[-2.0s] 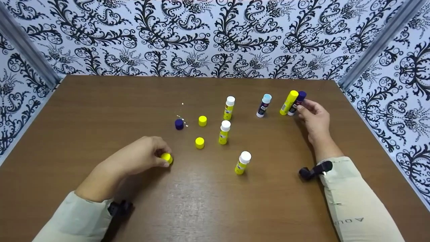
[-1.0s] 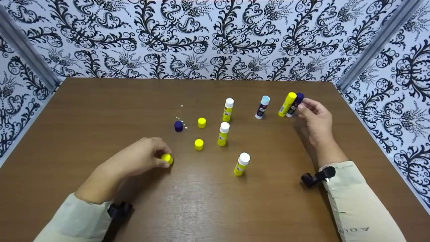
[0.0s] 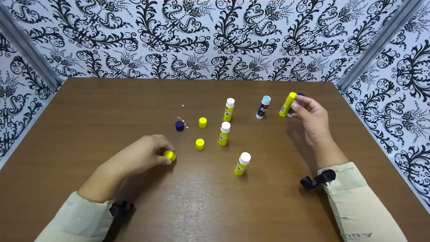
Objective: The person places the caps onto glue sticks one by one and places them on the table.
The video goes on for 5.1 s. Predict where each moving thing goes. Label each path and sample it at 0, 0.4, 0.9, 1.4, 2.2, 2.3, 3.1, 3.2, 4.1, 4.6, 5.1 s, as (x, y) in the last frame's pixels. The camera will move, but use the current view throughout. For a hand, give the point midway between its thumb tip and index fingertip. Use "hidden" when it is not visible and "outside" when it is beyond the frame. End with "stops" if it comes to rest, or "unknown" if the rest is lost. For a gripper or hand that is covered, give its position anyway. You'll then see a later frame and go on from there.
yellow glue stick cap: (169, 156) (170, 155) (170, 153) (171, 152) (172, 152) (172, 152) (173, 151) (173, 151) (174, 149) stops
left hand: (173, 161) (174, 160) (175, 158) (174, 157) (175, 156) (175, 156) (176, 156) (176, 156) (177, 154) stops
right hand: (294, 102) (291, 102) (287, 103) (282, 105) (276, 109) (275, 110) (268, 114) (267, 115) (264, 119) (261, 122) (257, 127)

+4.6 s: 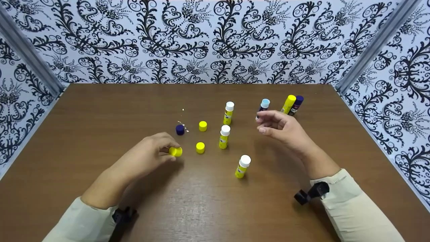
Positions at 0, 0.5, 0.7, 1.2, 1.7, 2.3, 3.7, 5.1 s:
yellow glue stick cap: (175, 152) (177, 151) (177, 151) (178, 151) (179, 151) (180, 151) (182, 152) (188, 149)
left hand: (178, 157) (180, 156) (180, 156) (181, 157) (182, 157) (184, 156) (186, 157) (191, 154)
right hand: (260, 124) (257, 130) (255, 132) (251, 141) (246, 151) (243, 159) (241, 172) (241, 169)

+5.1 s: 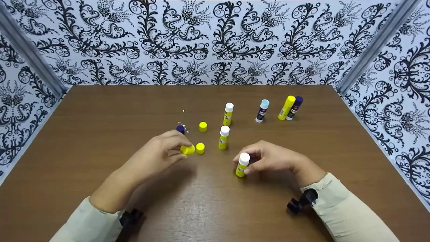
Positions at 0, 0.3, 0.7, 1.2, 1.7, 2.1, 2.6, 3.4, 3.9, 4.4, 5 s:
yellow glue stick cap: (187, 149) (192, 146) (200, 142) (209, 138) (217, 136) (220, 139) (221, 142) (224, 146) (226, 148) (227, 149) (227, 151)
yellow glue stick: (242, 165) (244, 161) (246, 152) (249, 148) (249, 145) (249, 145) (246, 148) (243, 151) stops
left hand: (190, 155) (196, 153) (204, 149) (213, 145) (220, 142) (222, 145) (223, 148) (226, 153) (227, 155) stops
right hand: (241, 170) (242, 165) (243, 155) (247, 149) (247, 146) (246, 147) (243, 151) (241, 155) (240, 156) stops

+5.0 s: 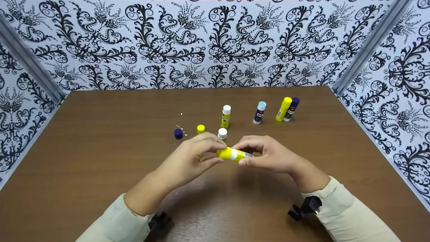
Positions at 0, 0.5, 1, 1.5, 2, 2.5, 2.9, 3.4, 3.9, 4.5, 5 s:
yellow glue stick cap: (224, 153) (225, 154) (226, 156) (226, 156) (227, 154) (228, 150) (231, 141) (237, 132) (253, 119) (271, 103) (280, 95)
yellow glue stick: (241, 156) (241, 156) (241, 157) (241, 156) (242, 156) (243, 152) (246, 146) (250, 138) (259, 126) (273, 113) (281, 109)
left hand: (226, 158) (227, 159) (229, 161) (230, 161) (230, 159) (231, 153) (236, 145) (237, 136) (227, 130) (220, 126) (216, 123)
right hand: (237, 160) (236, 160) (235, 162) (234, 161) (234, 161) (234, 156) (239, 149) (245, 141) (256, 128) (271, 114) (279, 107)

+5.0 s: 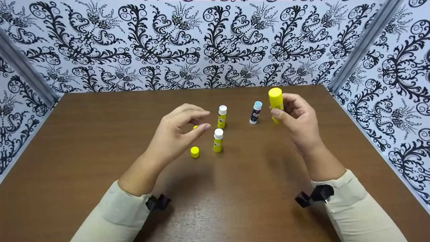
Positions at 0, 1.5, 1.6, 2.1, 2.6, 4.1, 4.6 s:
yellow glue stick cap: (275, 95) (298, 84) (299, 84) (305, 86) (306, 90) (302, 98) (301, 99)
yellow glue stick: (277, 108) (296, 98) (297, 98) (301, 99) (302, 103) (298, 108) (296, 109)
left hand: (212, 123) (195, 114) (195, 113) (192, 113) (189, 113) (184, 117) (183, 117)
right hand: (275, 107) (296, 95) (297, 95) (302, 96) (303, 100) (298, 107) (297, 107)

